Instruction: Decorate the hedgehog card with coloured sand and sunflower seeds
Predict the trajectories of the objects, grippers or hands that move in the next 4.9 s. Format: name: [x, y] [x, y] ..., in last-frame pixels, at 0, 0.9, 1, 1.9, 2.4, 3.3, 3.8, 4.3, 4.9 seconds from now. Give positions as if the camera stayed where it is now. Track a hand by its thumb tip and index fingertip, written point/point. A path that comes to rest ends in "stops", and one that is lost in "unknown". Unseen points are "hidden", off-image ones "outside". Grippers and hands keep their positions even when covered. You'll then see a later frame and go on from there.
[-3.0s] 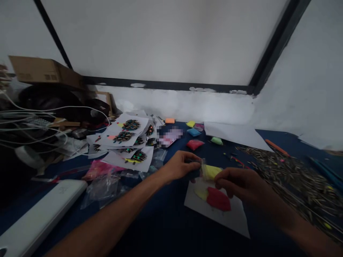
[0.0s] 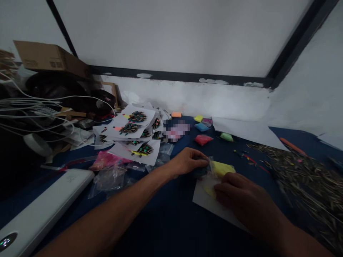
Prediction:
small clear plastic bag of dark material: [204, 170] [204, 170] [204, 170] [205, 169] [218, 173] [215, 175] [216, 175] [217, 169] [217, 173]
left hand: [210, 163]/[211, 164] [210, 163]/[211, 163] [210, 163]/[211, 164] [212, 163]/[212, 165] [223, 172]/[226, 169] [224, 161]/[220, 170] [225, 170]/[220, 171] [222, 180]/[223, 166] [228, 175]/[225, 173]
right hand: [220, 190]/[215, 196] [221, 188]/[219, 194] [220, 188]/[219, 196] [230, 180]/[227, 186] [229, 170]/[232, 177] [229, 171]/[223, 166] [225, 178]/[220, 168] [228, 176]/[222, 168] [229, 175]/[225, 176]

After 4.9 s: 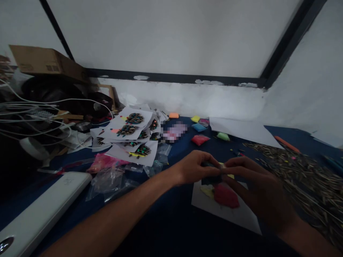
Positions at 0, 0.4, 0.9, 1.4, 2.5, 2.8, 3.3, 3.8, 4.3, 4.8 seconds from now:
small clear plastic bag of dark material: [213, 172] [213, 174] [210, 177] [208, 187] [207, 184] [209, 188] [195, 174] [189, 183] stops
left hand: [223, 173]/[221, 171] [224, 175]/[221, 172] [224, 162]/[219, 171] [231, 179]/[234, 177] [231, 168]/[226, 176] [235, 170]/[232, 181] [212, 159]/[213, 164] [203, 176]/[202, 179] stops
right hand: [224, 173]/[220, 174] [226, 174]/[221, 175] [233, 169]/[230, 172] [222, 174]/[222, 162] [225, 173]/[227, 172] [225, 174]/[227, 172] [225, 172]/[222, 172] [215, 185]/[210, 188] [206, 182]/[202, 189] [206, 185]/[199, 191]

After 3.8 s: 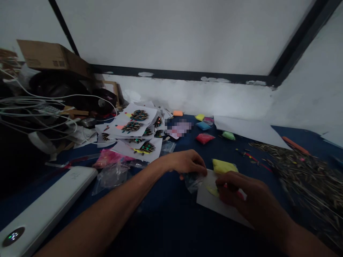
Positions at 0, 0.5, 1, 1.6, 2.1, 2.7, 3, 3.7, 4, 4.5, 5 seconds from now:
small clear plastic bag of dark material: [194, 181] [195, 182] [196, 183] [195, 183] [195, 182] [216, 169] [218, 168] [218, 173] stops
left hand: [209, 175]/[207, 178] [208, 175]/[207, 177] [208, 175]/[206, 176] [208, 175]/[207, 176] [209, 175]/[206, 177] [221, 172]/[228, 160] [223, 171]/[225, 161] [226, 171]/[228, 165] [229, 172]/[228, 166] [227, 171]/[228, 161] [222, 170]/[229, 166]
right hand: [221, 184]/[216, 187] [212, 181]/[208, 188] [212, 184]/[204, 190] [223, 189]/[202, 185] [231, 182]/[212, 176] [229, 172]/[231, 188] [233, 171]/[233, 183] [231, 172]/[225, 171] [231, 175]/[225, 173] [232, 175]/[225, 174] [240, 172]/[237, 177]

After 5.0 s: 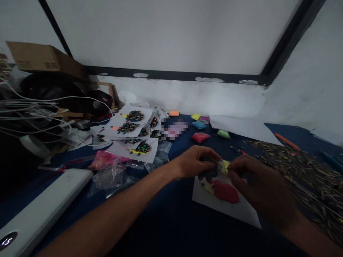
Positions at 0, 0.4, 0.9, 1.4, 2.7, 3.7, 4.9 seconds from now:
small clear plastic bag of dark material: [212, 171] [194, 171] [189, 176] [187, 175] [200, 192] [203, 201] [198, 192]
left hand: [216, 167]/[223, 163] [214, 153]/[211, 163] [198, 168]/[199, 166] [195, 166]/[198, 168] [227, 184]/[232, 185] [236, 202]/[255, 209] [227, 188]/[226, 190]
right hand: [232, 168]/[229, 173] [231, 166]/[227, 167] [228, 167]/[229, 173] [225, 175]/[226, 182] [240, 186]/[238, 190] [237, 190]/[244, 180] [245, 199]/[236, 200]

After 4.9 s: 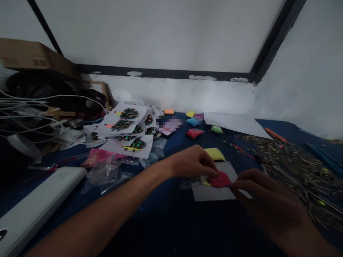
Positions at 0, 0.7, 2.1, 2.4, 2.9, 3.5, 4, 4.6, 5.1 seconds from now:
small clear plastic bag of dark material: [192, 183] [183, 175] [183, 174] [184, 174] [202, 170] [214, 168] [215, 162] [216, 164] [218, 168]
left hand: [218, 177]/[219, 180] [194, 170]/[194, 174] [193, 169]/[193, 174] [194, 169]/[194, 173] [218, 147]/[220, 163] [223, 162]/[223, 162] [222, 170]/[226, 160] [227, 170]/[229, 166] [230, 171]/[235, 172]
right hand: [235, 186]/[228, 188] [226, 188]/[222, 194] [239, 206]/[221, 195] [233, 199]/[217, 190] [222, 177]/[221, 184] [226, 167]/[232, 167] [227, 167]/[224, 167] [226, 168]/[223, 170] [229, 169]/[223, 170]

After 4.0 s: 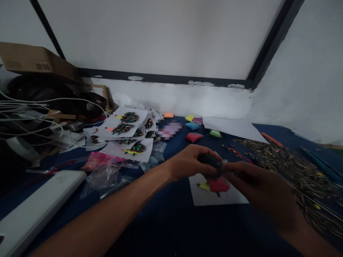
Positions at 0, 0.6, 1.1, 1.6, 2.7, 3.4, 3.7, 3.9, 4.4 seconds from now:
small clear plastic bag of dark material: [214, 166] [215, 168] [217, 172] [218, 171] [206, 177] [201, 177] [201, 175] [204, 178] [206, 194]
left hand: [221, 174]/[224, 164] [226, 174]/[228, 170] [228, 175]/[233, 176] [219, 171]/[229, 164] [237, 166]/[230, 169] [229, 172]/[233, 168] [233, 167]/[224, 169] [235, 168]/[231, 173] [236, 159]/[236, 187]
right hand: [226, 171]/[223, 171] [225, 172]/[222, 174] [227, 173]/[222, 174] [236, 168]/[237, 171] [230, 167]/[227, 162] [234, 166]/[233, 165] [235, 166]/[233, 169] [226, 171]/[230, 166] [221, 172]/[228, 163]

